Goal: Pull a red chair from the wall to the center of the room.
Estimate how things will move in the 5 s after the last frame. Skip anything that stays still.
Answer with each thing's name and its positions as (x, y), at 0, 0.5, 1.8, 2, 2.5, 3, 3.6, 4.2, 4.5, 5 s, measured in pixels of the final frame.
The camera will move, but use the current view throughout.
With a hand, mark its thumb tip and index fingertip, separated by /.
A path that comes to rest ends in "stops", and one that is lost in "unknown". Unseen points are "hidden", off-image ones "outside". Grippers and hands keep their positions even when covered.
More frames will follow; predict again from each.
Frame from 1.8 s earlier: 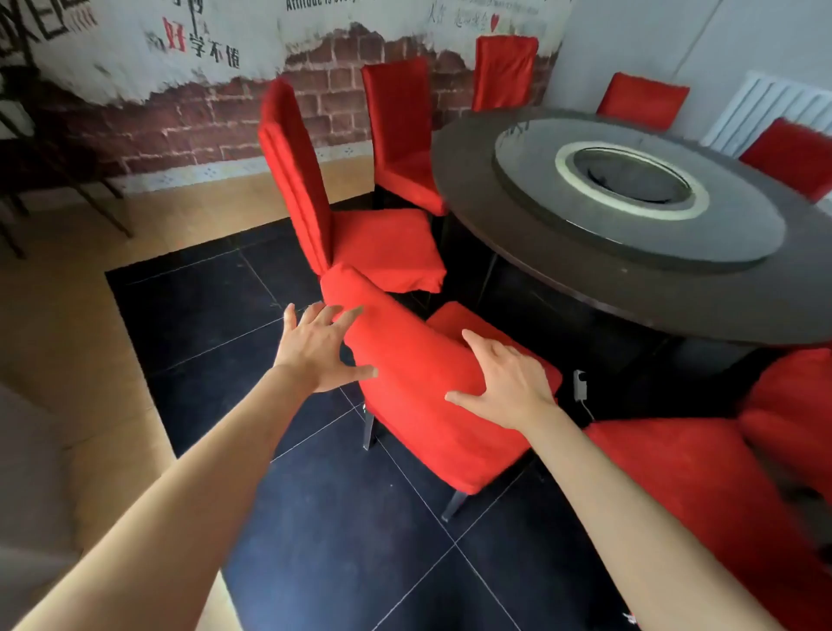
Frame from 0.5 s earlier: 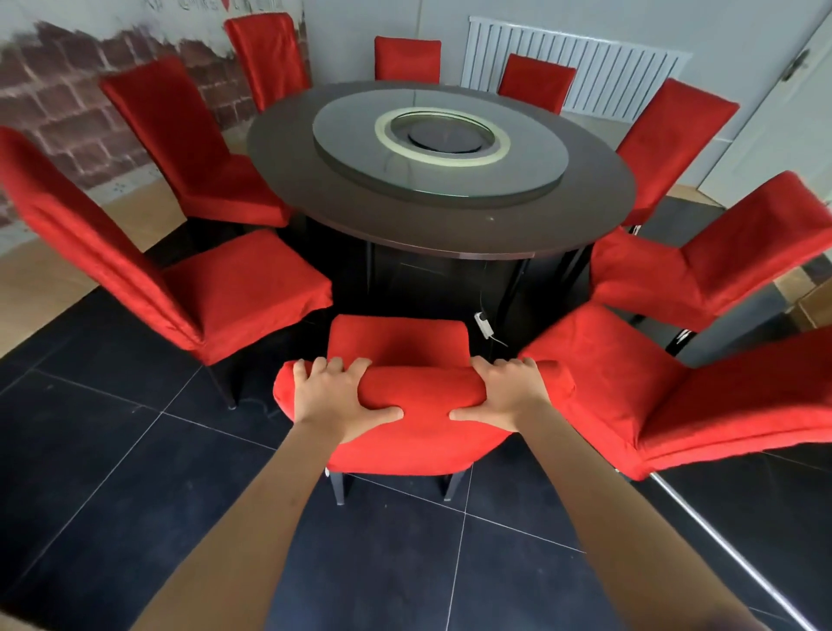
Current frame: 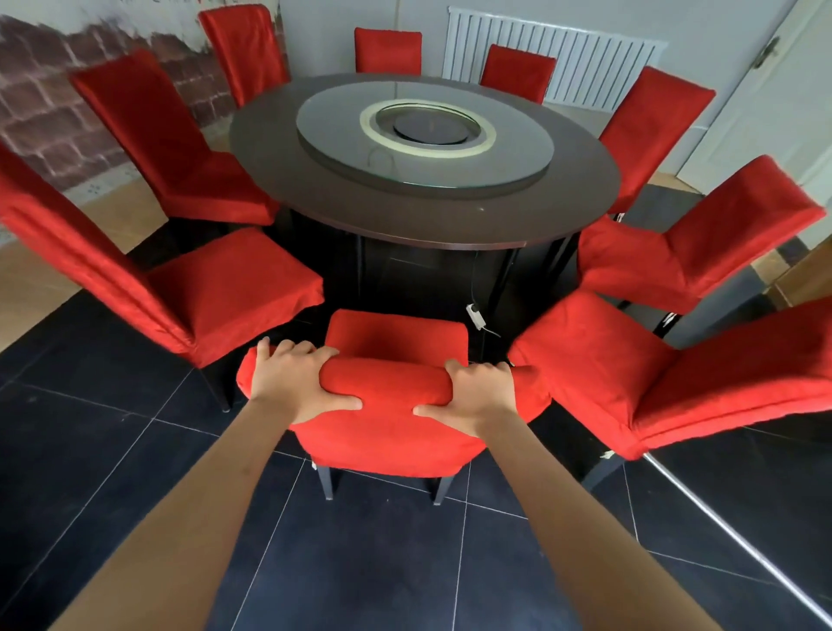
red fabric-covered chair: (394, 398) (345, 394) (353, 395) (354, 395) (358, 397) (379, 395) (374, 400) (385, 402) stops
left hand: (362, 399)/(338, 351) (285, 388)/(284, 338) (283, 386)/(286, 338) (281, 386)/(286, 336) (280, 390)/(283, 340) (308, 391)/(303, 340) (300, 394)/(298, 342) (316, 400)/(301, 355) (321, 398)/(305, 352) (321, 399)/(310, 347)
right hand: (413, 407)/(450, 381) (333, 405)/(384, 384) (331, 407)/(390, 384) (330, 407)/(389, 383) (328, 411)/(387, 394) (357, 408)/(414, 388) (346, 417)/(404, 400) (368, 419)/(420, 401) (376, 416)/(427, 397) (376, 418)/(424, 389)

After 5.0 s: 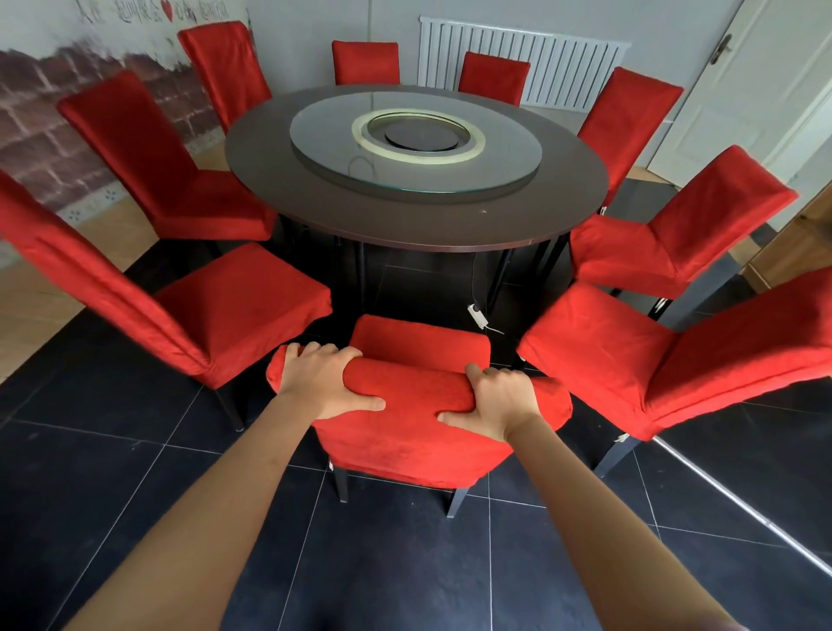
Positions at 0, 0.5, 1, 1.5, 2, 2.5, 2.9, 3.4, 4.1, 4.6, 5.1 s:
red fabric-covered chair: (182, 319) (182, 319) (182, 319) (182, 319) (182, 319) (182, 319) (190, 300) (167, 295) (136, 281) (123, 275) (97, 265)
left hand: (386, 402)/(361, 353) (287, 345)/(269, 276) (40, 298)/(24, 229) outside outside outside/(16, 171) outside/(40, 184) outside/(20, 196) outside/(18, 190) outside/(26, 193) outside/(18, 194)
right hand: (437, 416)/(477, 385) (367, 365)/(390, 301) (139, 313)/(173, 246) (25, 273)/(45, 207) outside/(18, 163) (11, 231)/(66, 196) (23, 230)/(85, 211) (21, 237)/(60, 234) outside/(24, 233) (4, 232)/(37, 234) outside/(19, 236)

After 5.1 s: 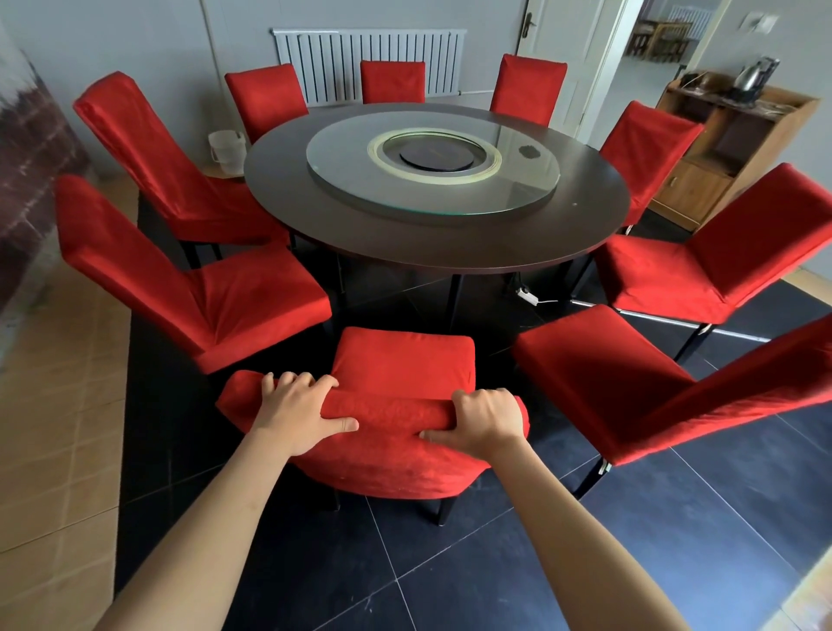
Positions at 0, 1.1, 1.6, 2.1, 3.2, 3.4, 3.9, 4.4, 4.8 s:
red fabric-covered chair: (387, 419) (397, 414) (360, 432) (360, 432) (396, 421) (399, 416) stops
left hand: (359, 418)/(335, 380) (368, 412)/(341, 367) (252, 413)/(228, 347) (276, 414)/(258, 348) (333, 402)/(324, 369) (336, 400)/(325, 368) (350, 401)/(335, 369) (320, 385)/(304, 336) (240, 349)/(222, 306)
right hand: (420, 436)/(467, 416) (430, 425)/(469, 397) (379, 418)/(413, 363) (384, 427)/(417, 364) (411, 422)/(437, 387) (414, 419)/(436, 379) (426, 419)/(448, 374) (393, 394)/(420, 347) (312, 351)/(335, 306)

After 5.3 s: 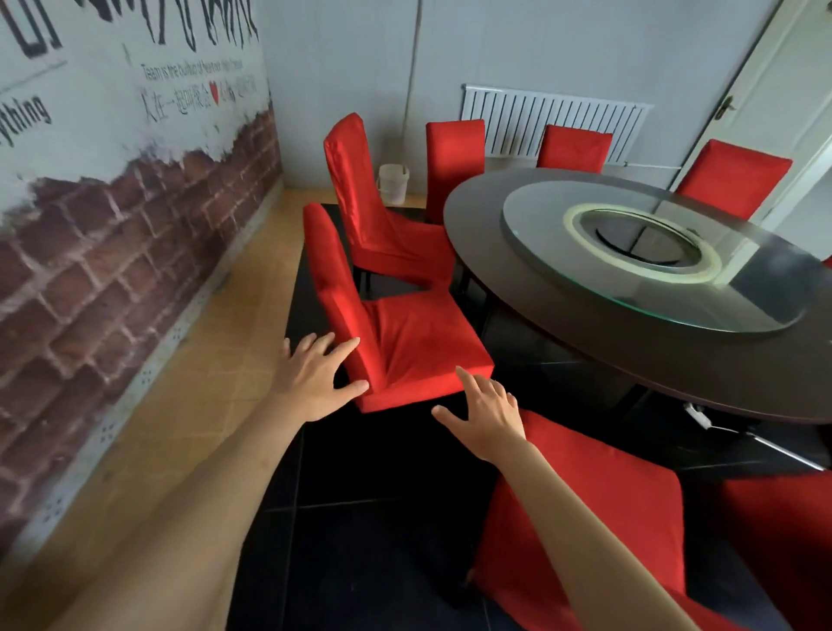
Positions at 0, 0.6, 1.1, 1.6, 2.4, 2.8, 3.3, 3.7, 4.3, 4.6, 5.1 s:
left hand: (366, 378)/(355, 329) (276, 300)/(271, 266) (285, 244)/(284, 221) (317, 239)/(330, 223) (322, 240)/(347, 239) (315, 238)/(343, 243) (322, 253)/(345, 248) (324, 255)/(345, 251) (323, 254)/(346, 252) (324, 252)/(348, 246) (321, 203)/(331, 186)
right hand: (433, 406)/(459, 364) (325, 320)/(354, 293) (310, 260)/(337, 242) (313, 264)/(352, 248) (314, 274)/(354, 279) (303, 279)/(344, 280) (314, 288)/(354, 284) (314, 288)/(355, 286) (314, 289)/(356, 287) (316, 278)/(357, 267) (327, 229)/(359, 214)

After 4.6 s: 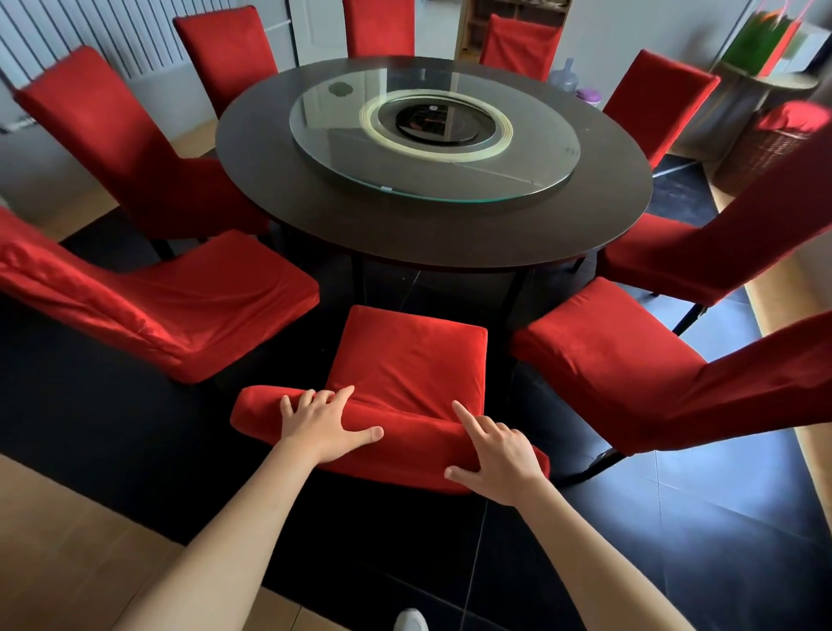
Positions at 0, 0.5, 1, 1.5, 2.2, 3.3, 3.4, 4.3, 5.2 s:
red fabric-covered chair: (403, 412) (385, 398) stops
red fabric-covered chair: (162, 306) (162, 306) (162, 306) (162, 306) (162, 306) (160, 290) (158, 289) (145, 290) (141, 289)
left hand: (381, 427)/(348, 381) (255, 375)/(207, 333) (15, 363)/outside outside outside outside outside outside outside
right hand: (440, 467)/(457, 393) (334, 399)/(340, 330) (118, 364)/(128, 291) outside outside outside/(41, 228) outside/(36, 237) outside outside/(11, 212)

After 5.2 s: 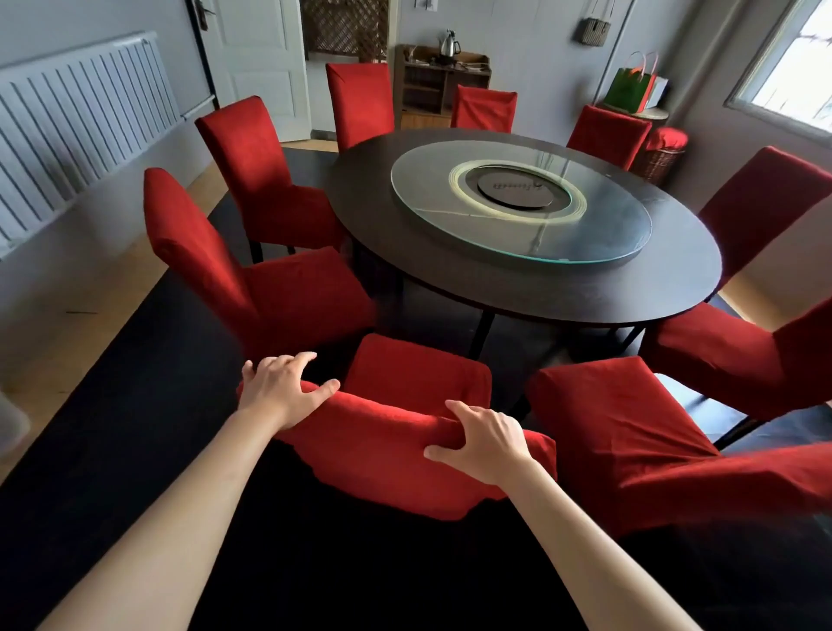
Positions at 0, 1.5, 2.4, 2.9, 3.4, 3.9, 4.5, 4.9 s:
red fabric-covered chair: (400, 429) (335, 376) stops
left hand: (334, 376)/(310, 350) (82, 205)/(79, 185) (115, 178)/(132, 161) (158, 194)/(177, 184) (169, 196)/(194, 197) (157, 184)/(190, 195) (151, 179)/(187, 191) (149, 182)/(182, 192)
right hand: (421, 446)/(447, 394) (118, 212)/(156, 192) (119, 205)/(158, 193) (150, 220)/(191, 216) (152, 223)/(198, 228) (145, 213)/(184, 224) (134, 207)/(169, 222) (130, 210)/(173, 219)

